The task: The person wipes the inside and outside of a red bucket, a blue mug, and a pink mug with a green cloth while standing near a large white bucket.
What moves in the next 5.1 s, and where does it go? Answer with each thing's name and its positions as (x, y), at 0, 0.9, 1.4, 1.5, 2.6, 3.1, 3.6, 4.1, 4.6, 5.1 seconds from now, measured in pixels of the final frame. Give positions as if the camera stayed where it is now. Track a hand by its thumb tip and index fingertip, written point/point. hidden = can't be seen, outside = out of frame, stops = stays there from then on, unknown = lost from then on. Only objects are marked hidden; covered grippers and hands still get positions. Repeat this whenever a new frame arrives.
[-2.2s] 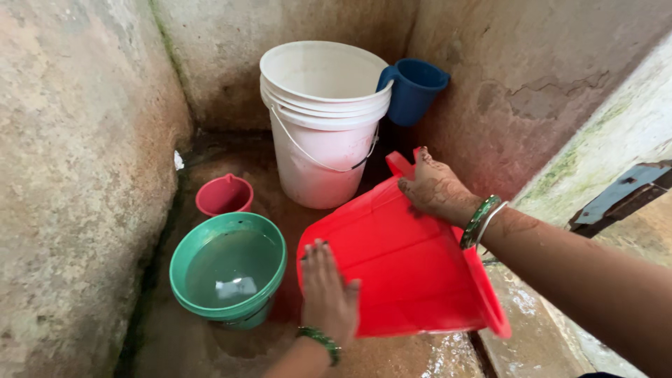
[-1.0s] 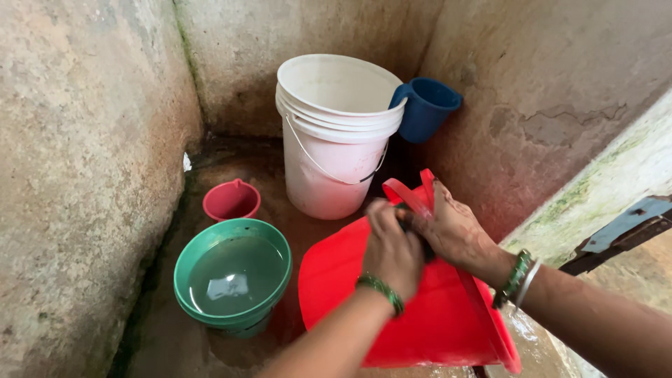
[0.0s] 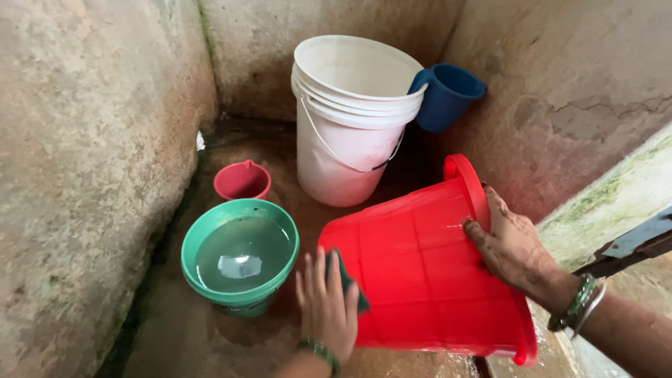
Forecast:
red bucket: (428, 271) (419, 284) (415, 288) (424, 301) (425, 301) (418, 264) (409, 261) (418, 260) (408, 275) (439, 316)
green scrubbing cloth: (346, 281) (472, 299) hidden hidden (376, 235) (459, 275) (408, 293) (361, 309) (400, 294) (446, 276)
left hand: (352, 287)/(331, 257) (490, 334)/(489, 277) (408, 181)/(409, 184) (449, 222)/(441, 213) (381, 223)/(385, 237) (468, 323)/(475, 284) (376, 198)/(367, 195) (378, 320)/(355, 279) (351, 207)/(352, 214) (477, 326)/(467, 274)
right hand: (465, 222)/(492, 187) (482, 211)/(479, 220) (470, 241)/(468, 212) (467, 225)/(458, 200) (468, 299)/(471, 229) (473, 243)/(476, 197) (443, 254)/(458, 211) (449, 224)/(455, 203) (466, 324)/(481, 240) (474, 238)/(460, 250)

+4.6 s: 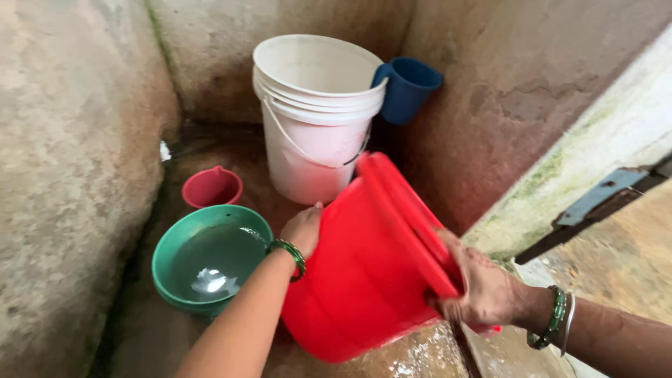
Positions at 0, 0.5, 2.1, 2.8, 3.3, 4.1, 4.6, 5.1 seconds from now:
red bucket: (373, 262) (405, 299) (387, 265) (393, 267) (390, 265) (405, 290) (401, 280) (385, 265)
green scrubbing cloth: (367, 282) (408, 260) (314, 268) (386, 218) (338, 301) (314, 220) (288, 254) (266, 283)
left hand: (316, 202)/(320, 208) (439, 304)/(427, 256) (313, 260)/(301, 238) (389, 209)/(375, 201) (325, 273)/(325, 268) (326, 215)/(320, 218) (274, 273)/(289, 273) (254, 268)/(255, 270)
right hand: (429, 304)/(439, 222) (430, 220)/(421, 233) (404, 234)/(404, 206) (402, 199)/(392, 196) (379, 175)/(392, 162) (394, 219)/(375, 180) (385, 198)/(393, 170) (396, 181)/(412, 148)

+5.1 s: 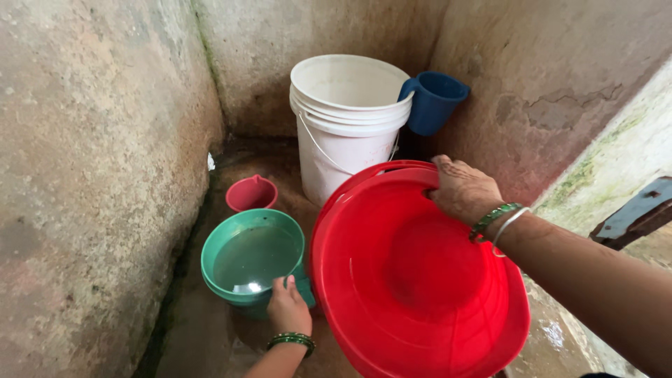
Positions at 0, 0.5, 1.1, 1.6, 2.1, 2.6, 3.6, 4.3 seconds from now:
red bucket: (418, 273) (408, 292) (417, 276) (408, 268) (413, 278) (413, 299) (448, 262) (410, 251)
green scrubbing cloth: (304, 291) (394, 185) (330, 268) (409, 366) (496, 344) (382, 303) (314, 262) (290, 213)
left hand: (294, 277)/(294, 279) (400, 206)/(393, 180) (335, 268)/(311, 247) (404, 353)/(397, 319) (500, 364)/(469, 316) (395, 307)/(386, 286) (323, 256)/(325, 259) (298, 215)/(290, 215)
right hand: (425, 193)/(439, 162) (425, 222)/(423, 199) (474, 216)/(472, 191) (463, 201)/(467, 173) (461, 207)/(461, 182) (482, 208)/(467, 189) (530, 234)/(496, 232) (526, 243)/(481, 244)

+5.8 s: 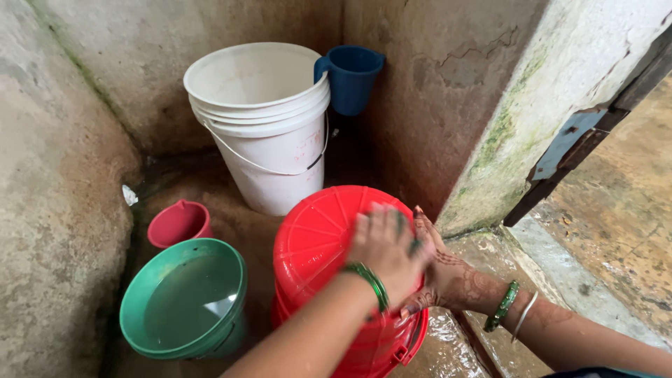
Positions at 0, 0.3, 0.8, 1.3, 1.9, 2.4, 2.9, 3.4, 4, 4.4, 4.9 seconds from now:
red bucket: (344, 275) (352, 273) (343, 276) (350, 275) (344, 263) (338, 274) (329, 277) stops
green scrubbing cloth: (404, 233) (322, 255) (358, 275) (392, 206) (414, 261) (296, 208) (367, 274) (365, 265) (362, 270) (327, 260) hidden
left hand: (426, 250)/(393, 214) (319, 262)/(316, 225) (366, 296)/(366, 259) (397, 209)/(390, 180) (431, 280)/(433, 243) (301, 205)/(286, 181) (372, 293)/(371, 255) (374, 284)/(367, 249) (354, 246)/(346, 211) (336, 239)/(335, 212) (333, 231)/(321, 198)
right hand: (403, 310)/(415, 215) (404, 311)/(419, 213) (392, 309)/(415, 217) (399, 315)/(424, 220) (394, 306)/(417, 222) (381, 306)/(390, 221) (378, 305)/(387, 220) (377, 303)/(386, 219) (375, 304)/(396, 219) stops

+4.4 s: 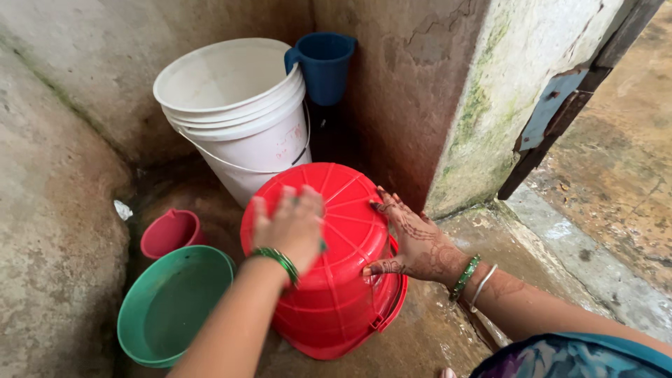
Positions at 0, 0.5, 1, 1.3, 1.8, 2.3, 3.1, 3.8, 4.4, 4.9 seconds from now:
red bucket: (323, 257) (324, 254) (321, 250) (320, 249) (321, 253) (320, 247) (324, 230) (299, 228) (299, 228) (314, 237)
green scrubbing cloth: (318, 242) hidden hidden hidden hidden (247, 233) (354, 202) (250, 218) (364, 283) (378, 291)
left hand: (324, 220)/(321, 195) (320, 213)/(305, 182) (332, 193)/(327, 168) (314, 188)/(307, 158) (315, 177)/(317, 167) (259, 221)/(236, 229) (383, 228)/(377, 197) (262, 207)/(225, 191) (347, 292)/(354, 268) (362, 334)/(360, 333)
right hand: (367, 279)/(375, 198) (368, 275)/(378, 196) (366, 277)/(373, 200) (366, 277)/(373, 201) (364, 279)/(373, 199) (362, 273)/(372, 197) (369, 245)/(392, 188) (391, 279)/(388, 281) (383, 327)/(367, 298) (402, 350)/(379, 329)

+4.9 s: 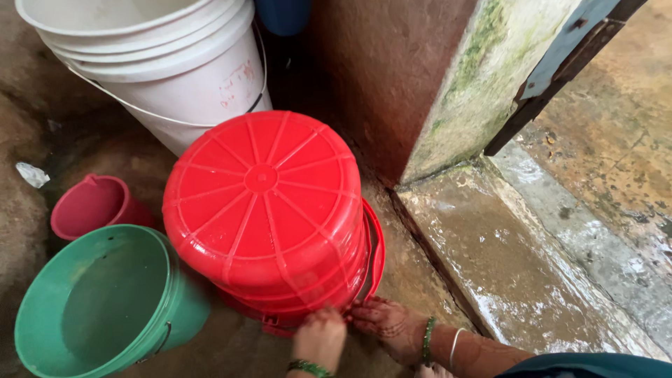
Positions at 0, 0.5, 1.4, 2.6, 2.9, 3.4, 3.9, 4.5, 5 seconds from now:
red bucket: (273, 220) (269, 223) (276, 226) (314, 228) (319, 224) (323, 220) (322, 224) (275, 236) (291, 232)
green scrubbing cloth: (353, 282) (363, 281) (321, 320) (280, 316) (270, 315) (336, 327) (290, 322) (293, 333) (295, 343)
left hand: (332, 323)/(330, 321) (367, 304)/(362, 302) (318, 335)/(316, 328) (338, 340)/(342, 336) (271, 329)/(276, 322) (350, 340)/(351, 331) (298, 337)/(297, 336) (287, 358)/(288, 354) (295, 359)/(297, 350)
right hand: (376, 343)/(352, 320) (388, 351)/(365, 328) (395, 346)/(362, 312) (376, 338)/(355, 323) (379, 328)/(361, 318) (400, 332)/(370, 312) (404, 321)/(377, 297) (388, 333)/(353, 312) (399, 330)/(371, 292)

